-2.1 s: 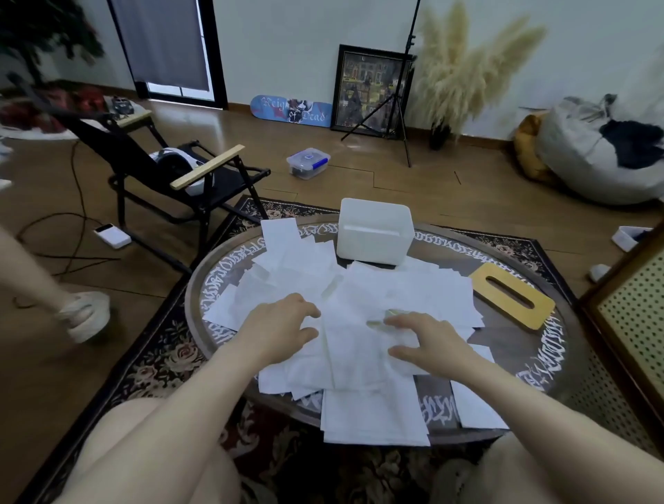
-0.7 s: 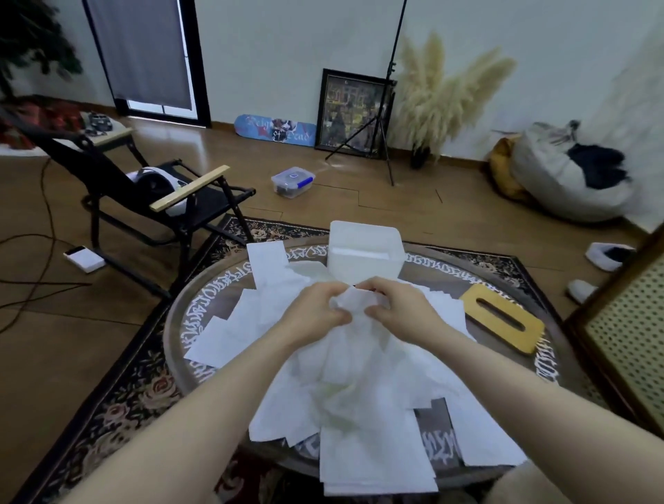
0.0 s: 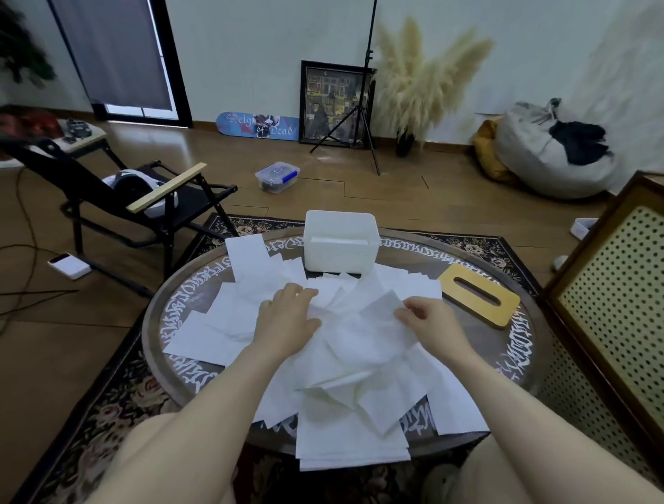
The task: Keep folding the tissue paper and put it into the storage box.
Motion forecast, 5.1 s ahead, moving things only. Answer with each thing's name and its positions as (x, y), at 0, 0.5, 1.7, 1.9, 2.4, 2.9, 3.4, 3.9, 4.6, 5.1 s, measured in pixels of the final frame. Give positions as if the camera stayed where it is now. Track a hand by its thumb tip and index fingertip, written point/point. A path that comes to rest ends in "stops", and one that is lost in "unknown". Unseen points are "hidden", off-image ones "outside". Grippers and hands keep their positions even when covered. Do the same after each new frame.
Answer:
white tissue sheet: (368, 330) (367, 328) (287, 319) (282, 324) (290, 320) (302, 320) (305, 321) (317, 319) (343, 320) (350, 321)
white tissue sheet: hidden hidden (341, 346) (341, 346) (360, 324) (379, 347) (377, 353) (386, 304) (351, 317) (355, 321)
left hand: (317, 312)/(315, 284) (360, 317)/(358, 326) (272, 311)/(277, 305) (264, 317)/(270, 310) (273, 313)/(279, 306) (286, 310)/(291, 305) (287, 312)/(293, 307) (294, 307)/(304, 307) (328, 308)/(337, 305) (323, 294)/(340, 301)
right hand: (398, 311)/(406, 327) (384, 301)/(381, 308) (353, 341)/(345, 306) (349, 345)/(344, 301) (388, 314)/(387, 319) (409, 348)/(417, 331) (383, 334)/(387, 336) (405, 298)/(406, 300) (375, 313)/(374, 314) (373, 317)/(377, 316)

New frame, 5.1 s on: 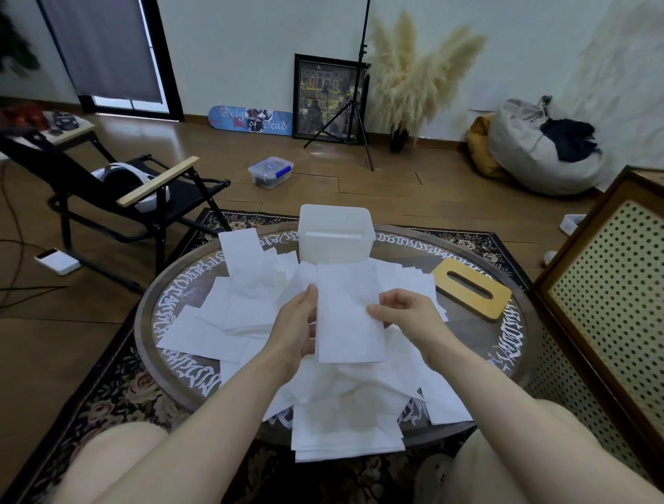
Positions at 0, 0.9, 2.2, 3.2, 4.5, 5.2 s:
white tissue sheet: (345, 314) (296, 302) (306, 305) (320, 306) (341, 304) (348, 310)
white tissue sheet: (350, 313) (296, 302) (306, 305) (320, 306) hidden hidden
white tissue sheet: hidden (373, 353) (374, 353) (369, 292) (342, 304) (348, 310)
left hand: (318, 287)/(335, 294) (284, 302)/(288, 292) (291, 302)/(296, 292) (308, 297)/(317, 304) (328, 299)/(327, 286) (311, 300)/(311, 294)
right hand: (368, 309)/(372, 308) (379, 337)/(379, 322) (387, 315)/(390, 321) (390, 292)/(390, 291) (364, 298)/(367, 299) (378, 323)/(382, 327)

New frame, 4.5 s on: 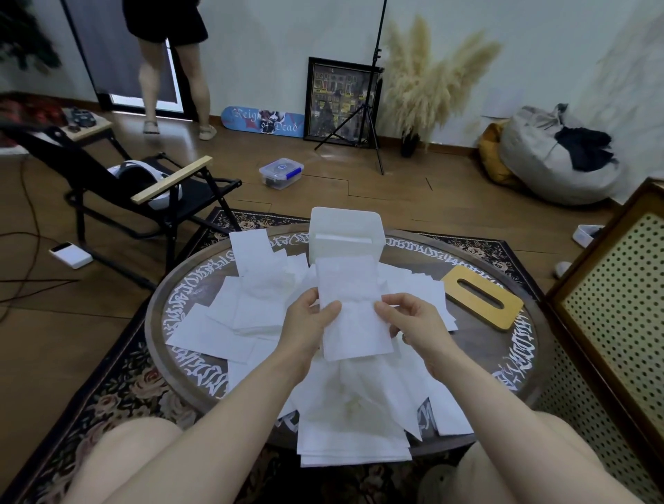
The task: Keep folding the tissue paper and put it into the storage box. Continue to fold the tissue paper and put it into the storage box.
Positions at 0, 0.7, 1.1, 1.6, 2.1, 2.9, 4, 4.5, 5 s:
white tissue sheet: (352, 309) (359, 315) (356, 338) (357, 342) (350, 303) (350, 219) (350, 236) stops
white tissue sheet: (352, 309) (359, 315) (356, 338) (357, 342) (350, 303) (350, 219) (350, 236) hidden hidden
left hand: (338, 303)/(337, 290) (322, 304)/(321, 297) (323, 341)/(325, 336) (317, 345)/(306, 351) (312, 299)/(308, 306) (320, 214)/(322, 209) (332, 229)/(330, 226) (330, 264)/(333, 254) (323, 321)/(325, 304)
right hand: (375, 303)/(377, 304) (388, 329)/(392, 334) (388, 357)/(388, 356) (384, 361)/(384, 361) (381, 309)/(384, 317) (377, 229)/(375, 225) (375, 230)/(370, 228) (375, 268)/(372, 260) (389, 323)/(385, 312)

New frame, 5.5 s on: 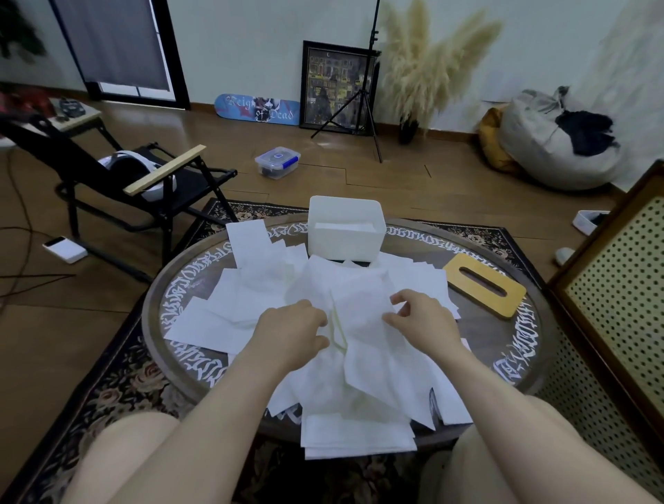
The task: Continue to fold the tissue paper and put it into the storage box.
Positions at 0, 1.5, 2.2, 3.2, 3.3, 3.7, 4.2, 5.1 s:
white tissue sheet: (382, 348) (318, 312) (311, 316) (328, 320) (328, 322) (359, 322) (357, 321) (304, 310)
white tissue sheet: hidden (382, 376) (402, 339) (369, 316) (366, 317) (365, 323) (357, 323) (304, 311)
left hand: (329, 329)/(326, 313) (301, 304)/(309, 305) (294, 308)/(301, 299) (329, 309)/(341, 302) (335, 310)/(348, 305) (340, 310)/(358, 309) (343, 310)/(346, 303) (285, 305)/(293, 294)
right hand: (387, 311)/(390, 300) (371, 369)/(374, 344) (408, 327)/(408, 332) (388, 307)/(391, 312) (386, 309)/(390, 314) (383, 313)/(387, 318) (370, 316)/(369, 325) (395, 325)/(398, 308)

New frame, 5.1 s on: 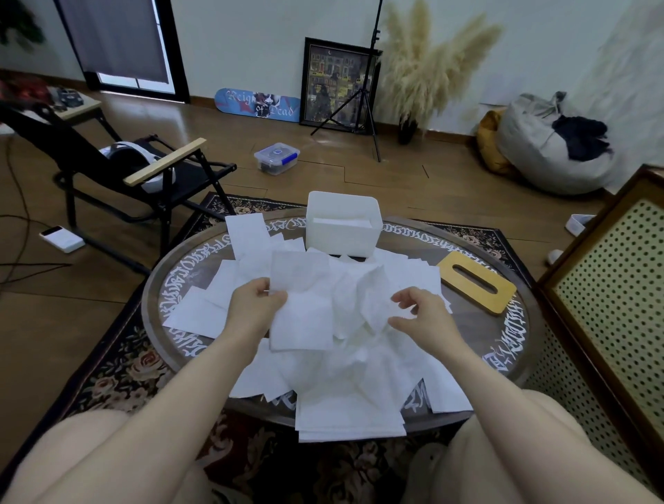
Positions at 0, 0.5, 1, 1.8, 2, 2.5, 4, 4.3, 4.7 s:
white tissue sheet: (301, 300) (301, 304) (310, 303) (317, 313) (314, 322) (337, 307) (349, 351) (355, 326) (341, 308)
white tissue sheet: (373, 298) (370, 292) (398, 284) (359, 315) (359, 323) (348, 310) (349, 351) (355, 326) (341, 308)
left hand: (283, 295)/(290, 284) (284, 295)/(291, 286) (290, 293)/(298, 285) (323, 291)/(333, 289) (336, 302)/(336, 294) (322, 294)/(319, 283) (347, 330)/(356, 318) (341, 328)/(341, 322) (306, 311)/(303, 312)
right hand: (388, 317)/(392, 301) (372, 309)/(376, 296) (423, 285)/(412, 290) (398, 282)/(392, 284) (390, 283)/(391, 288) (380, 296)/(375, 301) (367, 297)/(373, 291) (378, 307)/(383, 309) (371, 322)/(375, 317)

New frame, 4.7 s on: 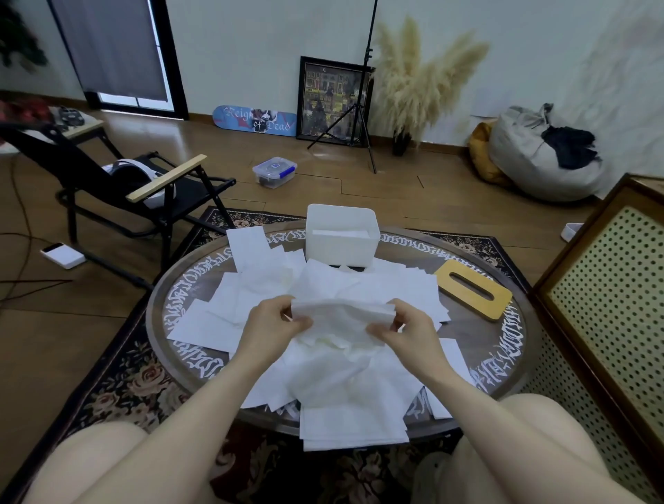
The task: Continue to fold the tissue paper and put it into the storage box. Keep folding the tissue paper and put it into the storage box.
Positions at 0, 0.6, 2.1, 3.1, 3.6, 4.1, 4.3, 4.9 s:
white tissue sheet: (342, 317) (343, 311) (344, 233) stops
white tissue sheet: (342, 317) (343, 311) (344, 233) hidden hidden hidden hidden hidden
white tissue sheet: hidden hidden hidden (345, 327) (345, 327) (321, 319) (332, 306) (362, 306)
left hand: (308, 321)/(305, 321) (307, 303)/(302, 303) (311, 218)/(315, 218) (303, 286)/(303, 279) (293, 329)/(290, 318) (287, 320)/(284, 312) (293, 319)/(288, 311) (339, 288)/(338, 298)
right hand: (371, 329)/(376, 325) (378, 314)/(384, 322) (379, 221)/(368, 212) (371, 290)/(357, 275) (361, 339)/(341, 306) (342, 294)/(342, 308) (365, 292)/(375, 308) (380, 298)/(366, 294)

